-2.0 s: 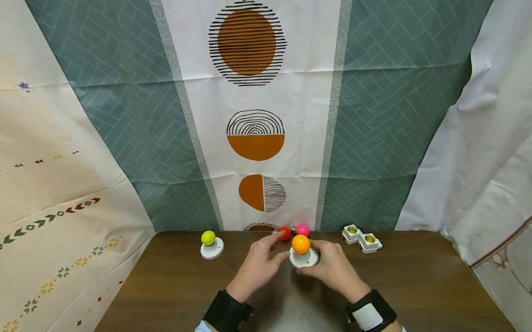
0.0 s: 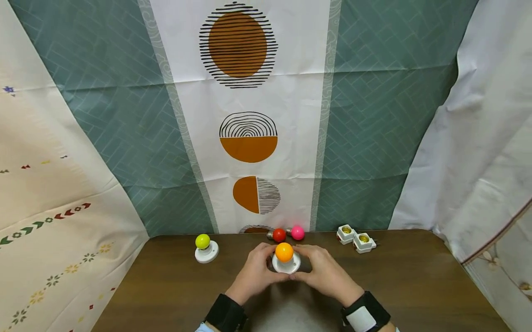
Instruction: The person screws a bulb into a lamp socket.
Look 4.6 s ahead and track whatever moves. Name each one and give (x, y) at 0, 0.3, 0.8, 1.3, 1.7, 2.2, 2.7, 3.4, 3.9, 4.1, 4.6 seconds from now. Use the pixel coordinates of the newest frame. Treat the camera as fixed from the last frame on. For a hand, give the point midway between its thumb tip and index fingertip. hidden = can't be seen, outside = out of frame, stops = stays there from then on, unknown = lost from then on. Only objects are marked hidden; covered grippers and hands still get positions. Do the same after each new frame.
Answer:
orange bulb in round white socket: (285, 258) (272, 247) (245, 242) (237, 242) (238, 243) (236, 244) stops
left hand: (285, 263) (273, 254) (245, 248) (237, 251) (237, 254) (236, 254) (234, 255) (253, 240) (274, 255) (274, 257) (276, 260)
right hand: (288, 263) (299, 256) (301, 254) (300, 258) (300, 259) (299, 260) (299, 259) (304, 251) (312, 254) (325, 249) (361, 241)

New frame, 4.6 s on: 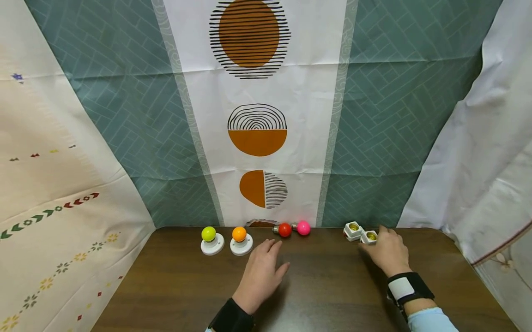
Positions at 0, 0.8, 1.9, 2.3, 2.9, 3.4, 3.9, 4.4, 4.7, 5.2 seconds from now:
square white lamp socket: (370, 237) (370, 239) (326, 252) (316, 262) (312, 265) (312, 270) (308, 272) (308, 267) stops
red bulb: (284, 230) (284, 230) (284, 230) (284, 230) (284, 230) (284, 230) (280, 231) (285, 238) (284, 243) (281, 238)
left hand: (282, 255) (283, 262) (278, 250) (279, 241) (287, 235) (289, 238) (286, 240) (284, 241) (282, 246) (279, 238)
right hand: (368, 239) (367, 244) (319, 255) (309, 265) (306, 268) (305, 273) (300, 275) (300, 268) stops

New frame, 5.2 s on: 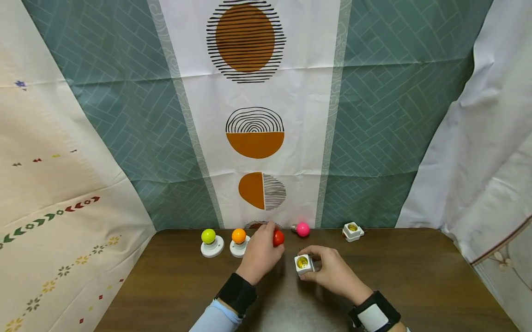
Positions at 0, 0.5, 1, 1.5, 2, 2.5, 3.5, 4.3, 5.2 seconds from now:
red bulb: (278, 238) (279, 233) (280, 232) (292, 239) (298, 246) (298, 247) stops
left hand: (278, 238) (281, 234) (281, 231) (295, 239) (301, 247) stops
right hand: (297, 267) (297, 263) (296, 259) stops

